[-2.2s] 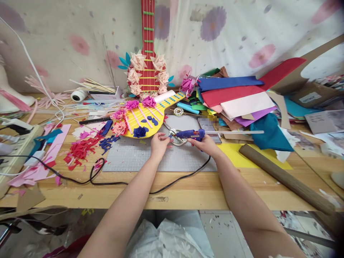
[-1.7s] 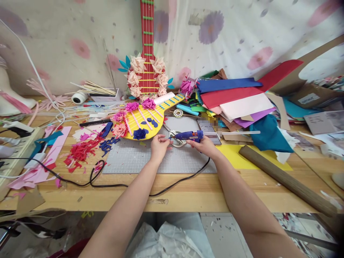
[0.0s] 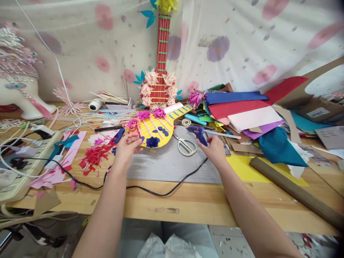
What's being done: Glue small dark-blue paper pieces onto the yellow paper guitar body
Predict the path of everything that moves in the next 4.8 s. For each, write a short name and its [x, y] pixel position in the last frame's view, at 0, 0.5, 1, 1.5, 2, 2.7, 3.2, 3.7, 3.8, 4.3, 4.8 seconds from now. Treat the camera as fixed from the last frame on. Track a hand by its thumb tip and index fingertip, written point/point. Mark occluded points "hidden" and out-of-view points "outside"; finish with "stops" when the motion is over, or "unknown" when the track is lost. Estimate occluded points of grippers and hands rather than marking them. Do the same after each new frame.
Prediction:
small dark-blue paper piece: [141, 139] [137, 143] [146, 146] [148, 145] hidden hidden hidden hidden hidden hidden hidden
small dark-blue paper piece: [155, 131] [155, 131] [155, 131] [155, 131] [155, 131] [155, 131] [155, 131] [155, 131] [155, 131] [156, 129] [163, 135]
left hand: [145, 139]/[139, 135] [139, 145]/[132, 141] [149, 148]/[139, 142] [150, 148]/[142, 141] [150, 146]/[142, 139] [146, 143]/[140, 140] [144, 141]/[139, 139] [140, 132]/[135, 128] [143, 129]/[140, 123] [155, 132]/[157, 130] [156, 127]/[156, 126]
right hand: [197, 141]/[205, 139] [148, 148]/[151, 130] [150, 144]/[156, 129] [151, 142]/[157, 129] [151, 142]/[157, 130] [153, 149]/[156, 131] [152, 146]/[152, 130] [165, 142]/[169, 131] [172, 140]/[174, 135] [184, 141]/[185, 141] [198, 142]/[201, 143]

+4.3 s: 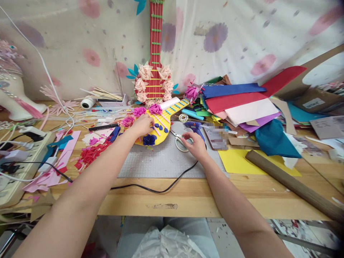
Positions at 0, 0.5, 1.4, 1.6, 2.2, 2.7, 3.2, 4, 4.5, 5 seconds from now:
blue hot glue gun: [195, 127] [195, 127] [199, 138] [199, 140] [197, 142] [197, 142] [195, 141] [193, 127] stops
small dark-blue paper piece: [152, 127] [159, 133] [173, 144] [173, 144] [173, 143] [173, 143] [174, 144] [143, 128] [136, 137] [136, 135]
left hand: [151, 129]/[153, 127] [152, 125]/[151, 124] [177, 145]/[175, 144] [177, 144]/[174, 143] [175, 144]/[174, 143] [175, 145]/[174, 143] [177, 145]/[175, 144] [144, 128]/[140, 126] [137, 138]/[132, 130] [134, 129]/[128, 124]
right hand: [180, 138]/[182, 137] [195, 138]/[198, 139] [193, 142]/[196, 147] [193, 145]/[197, 150] [192, 147]/[197, 151] [191, 147]/[195, 150] [191, 147]/[195, 151] [188, 132]/[196, 131] [147, 145]/[152, 128] [143, 140]/[142, 126]

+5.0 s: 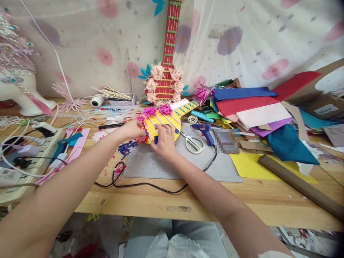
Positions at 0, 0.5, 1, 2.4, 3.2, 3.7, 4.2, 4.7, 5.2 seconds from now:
white-handled scissors: [192, 143] [192, 143] [192, 143] [192, 143] [192, 143] [187, 138] [194, 135] stops
left hand: [146, 128]/[140, 122] [150, 139]/[150, 129] [154, 140]/[153, 129] [162, 136]/[160, 136] [155, 122]/[150, 115] [163, 126]/[165, 123] [157, 125]/[158, 122] [157, 126]/[160, 124] [184, 152]/[183, 143]
right hand: [154, 140]/[154, 125] [159, 138]/[157, 133] [161, 139]/[160, 135] [161, 140]/[159, 135] [184, 137]/[182, 134] [190, 141]/[188, 138] [175, 138]/[173, 136] [172, 143]/[170, 144] [188, 145]/[188, 146]

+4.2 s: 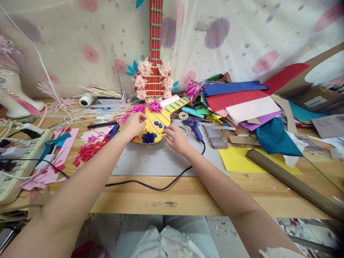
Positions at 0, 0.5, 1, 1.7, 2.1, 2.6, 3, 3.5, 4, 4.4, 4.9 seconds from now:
left hand: [145, 123]/[146, 121] [144, 124]/[147, 122] [173, 149]/[172, 141] [174, 148]/[173, 142] [174, 147]/[171, 144] [174, 146]/[169, 143] [174, 148]/[171, 144] [171, 152]/[169, 146] [175, 144]/[171, 136] [177, 144]/[177, 143] [173, 143]/[172, 143]
right hand: [163, 136]/[161, 134] [160, 141]/[159, 142] [175, 142]/[177, 144] [175, 145]/[176, 147] [177, 143]/[177, 145] [179, 144]/[176, 139] [178, 141]/[181, 137] [178, 140]/[181, 137] [177, 141]/[179, 135] [179, 142]/[180, 138] [191, 136]/[193, 135]

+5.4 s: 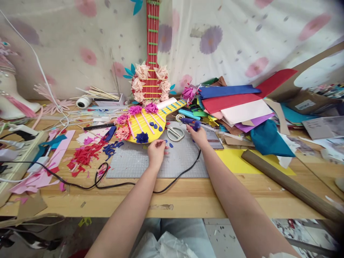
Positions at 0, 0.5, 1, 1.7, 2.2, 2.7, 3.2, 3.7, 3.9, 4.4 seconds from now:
blue hot glue gun: [192, 124] [189, 138] [185, 139] [189, 135] [192, 128] [192, 130] stops
small dark-blue paper piece: [166, 141] [164, 141] [165, 141] [166, 142] [166, 139] [167, 138] [165, 137] [163, 133] [156, 138] hidden
left hand: [166, 141]/[165, 142] [164, 141]/[163, 141] [164, 141]/[163, 141] [165, 142]/[165, 142] [165, 140]/[164, 139] [166, 139]/[165, 138] [166, 138]/[164, 137] [154, 142]/[148, 122] [148, 139]/[145, 120] [143, 136]/[141, 117]
right hand: [186, 125]/[187, 128] [183, 142]/[189, 148] [181, 144]/[186, 148] [183, 138]/[187, 145] [188, 130]/[193, 131] [190, 139]/[199, 140] [165, 137]/[167, 137] [164, 134]/[167, 131] [157, 139]/[161, 134] [151, 140]/[151, 132]

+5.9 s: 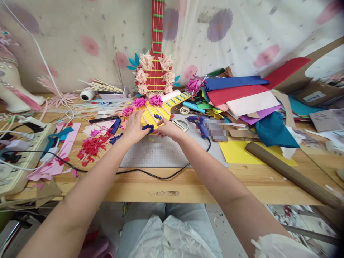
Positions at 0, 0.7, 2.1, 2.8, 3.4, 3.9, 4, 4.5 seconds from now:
blue hot glue gun: [199, 123] [199, 123] [199, 123] [199, 123] [200, 122] [192, 133] stops
left hand: [148, 129]/[146, 111] [166, 139]/[173, 131] [167, 135]/[165, 129] [171, 138]/[169, 137] [169, 136]/[167, 136] stops
right hand: [154, 132]/[157, 124] [170, 135]/[169, 131] [171, 137]/[176, 132] [186, 136]/[191, 137] [194, 123]/[195, 127] [185, 138]/[190, 142] stops

